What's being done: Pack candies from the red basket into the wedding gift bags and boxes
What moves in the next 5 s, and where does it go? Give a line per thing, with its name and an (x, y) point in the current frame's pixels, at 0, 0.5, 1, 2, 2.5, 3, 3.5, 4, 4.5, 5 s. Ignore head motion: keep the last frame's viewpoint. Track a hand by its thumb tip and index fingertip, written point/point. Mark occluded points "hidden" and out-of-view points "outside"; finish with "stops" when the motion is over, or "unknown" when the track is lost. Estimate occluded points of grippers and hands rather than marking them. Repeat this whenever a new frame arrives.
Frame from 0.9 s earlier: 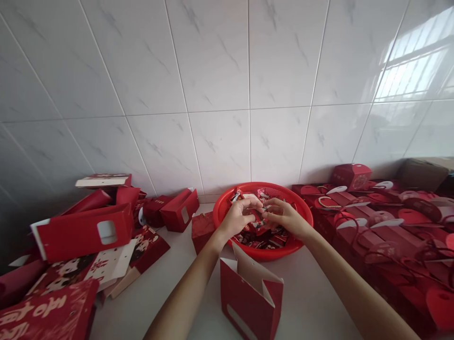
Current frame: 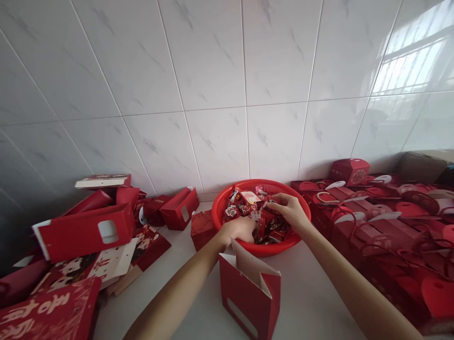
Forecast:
red gift bag with window: (249, 291) (249, 291) (249, 291) (249, 291) (249, 291) (249, 291) (249, 291) (249, 299) (262, 289) (262, 276)
handful of red wrapped candies: (267, 212) (270, 206) (269, 206) (269, 207) (284, 197) (279, 197) (287, 199) (279, 207) (266, 229) (270, 226)
small orange-red wrapped candy: hidden hidden hidden hidden hidden (242, 214) (236, 268) hidden hidden hidden
left hand: (247, 244)/(253, 243) (257, 214)/(258, 197) (258, 210)/(254, 190) (263, 208)/(259, 195) (235, 221)/(242, 220) (244, 220)/(243, 220) (239, 265)/(239, 264) (238, 252)/(242, 252) (249, 267)/(257, 242) (247, 263)/(258, 242)
right hand: (265, 203)/(268, 201) (270, 197)/(271, 196) (270, 198)/(272, 196) (262, 200)/(266, 203) (280, 186)/(288, 191) (278, 188)/(281, 192) (284, 190)/(287, 194) (278, 202)/(282, 205) (262, 233)/(270, 227) (264, 231)/(269, 220)

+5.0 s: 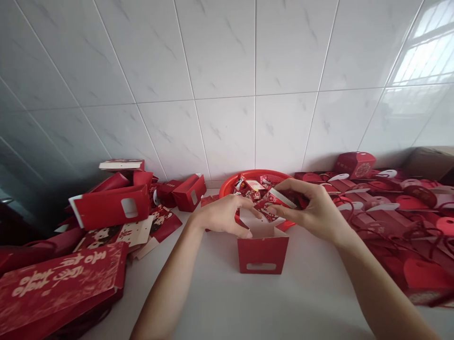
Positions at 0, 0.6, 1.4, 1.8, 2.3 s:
red gift bag with window: (262, 247) (263, 250) (264, 249) (261, 228) (273, 217)
handful of red wrapped candies: (272, 207) (269, 215) (264, 270) (260, 254) (273, 243)
left hand: (251, 236)/(261, 221) (248, 241)/(263, 218) (249, 235)/(262, 222) (246, 202)/(254, 200) (256, 191)/(259, 175)
right hand: (267, 208)/(272, 200) (263, 209)/(262, 215) (268, 201)/(264, 198) (270, 215)/(264, 192) (281, 186)/(293, 191)

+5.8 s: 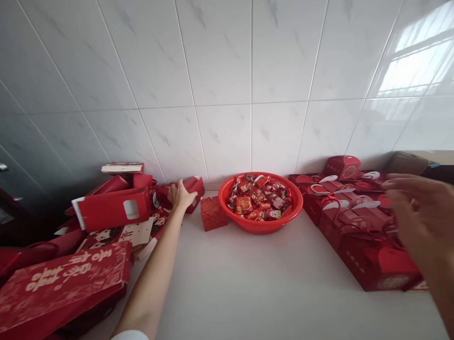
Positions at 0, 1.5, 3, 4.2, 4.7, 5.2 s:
red gift bag with window: (190, 194) (259, 202) (255, 247) (258, 253) stops
handful of red candy packets: hidden hidden hidden (260, 210) (259, 195) (257, 188)
left hand: (195, 192)/(182, 180) (240, 227)/(245, 182) (250, 243)/(257, 229) (253, 223)/(258, 215) (257, 197)/(251, 179) (257, 194)/(248, 175)
right hand: (372, 186)/(372, 183) (279, 177)/(284, 196) (266, 214)/(269, 217) (265, 218)/(259, 209) (264, 195)/(261, 189) (258, 193)/(262, 199)

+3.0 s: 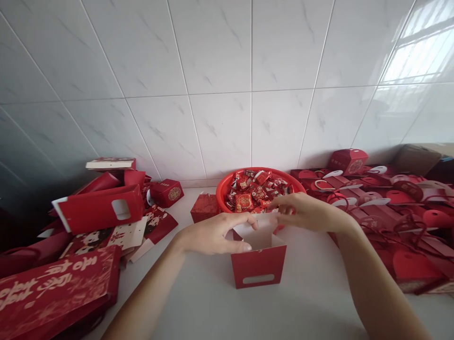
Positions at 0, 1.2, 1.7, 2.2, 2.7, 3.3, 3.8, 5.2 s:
handful of red candy packets: hidden (261, 209) (260, 193) (258, 186) (265, 190) (263, 189) (270, 190) (270, 190)
left hand: (252, 250)/(259, 233) (254, 223)/(259, 214) (258, 196)/(251, 176) (258, 192)/(248, 171) (265, 196)/(254, 175) (261, 191)/(254, 174) (254, 191)/(253, 172) (262, 192)/(257, 176)
right hand: (269, 216)/(272, 218) (266, 218)/(259, 208) (265, 193)/(262, 187) (260, 192)/(264, 198) (268, 186)/(270, 186) (268, 191)/(266, 184) (267, 193)/(267, 187) (264, 186)/(264, 188)

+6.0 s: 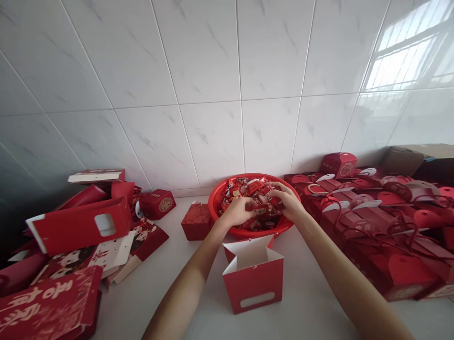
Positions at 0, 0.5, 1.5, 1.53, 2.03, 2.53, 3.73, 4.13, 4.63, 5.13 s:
handful of red candy packets: (270, 199) (269, 199) (266, 201) (266, 202) (259, 204) (273, 204) (270, 203) (272, 200) stops
left hand: (255, 213)/(256, 209) (251, 194)/(248, 190) (242, 188)/(244, 187) (243, 188)/(244, 187) (253, 190)/(251, 193) (246, 222)/(244, 223) (242, 218)/(246, 221) (243, 197)/(248, 192) (241, 186)/(242, 188) (240, 194)/(242, 182)
right hand: (268, 194)/(268, 185) (267, 197)/(268, 190) (260, 196)/(264, 193) (258, 196)/(263, 193) (252, 202)/(258, 200) (266, 185)/(270, 189) (265, 184)/(265, 186) (265, 183)/(267, 186) (266, 184)/(264, 184) (265, 182)/(262, 185)

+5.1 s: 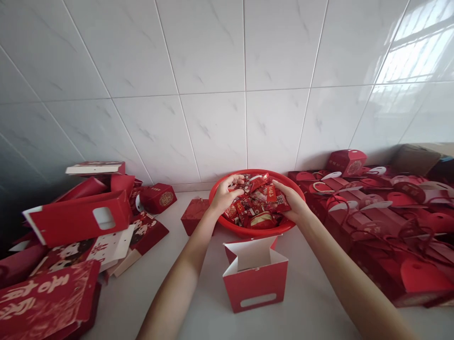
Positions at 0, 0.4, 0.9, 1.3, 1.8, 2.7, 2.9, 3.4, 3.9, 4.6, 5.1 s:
left hand: (243, 191)/(245, 180) (246, 194)/(248, 179) (252, 218)/(254, 212) (244, 226)/(253, 216) (248, 205)/(254, 196) (241, 212)/(252, 205) (242, 211)/(250, 209) (240, 200)/(243, 202) (245, 213)/(260, 203) (251, 194)/(245, 202) (252, 188)/(246, 197)
right hand: (270, 180)/(266, 183) (267, 183)/(266, 186) (267, 180)/(265, 186) (270, 179)/(266, 186) (266, 192)/(264, 187) (270, 193)/(270, 184) (271, 186)/(269, 182) (276, 177)/(273, 182) (275, 177)/(273, 182) (278, 178)/(280, 181) (277, 180)/(278, 182)

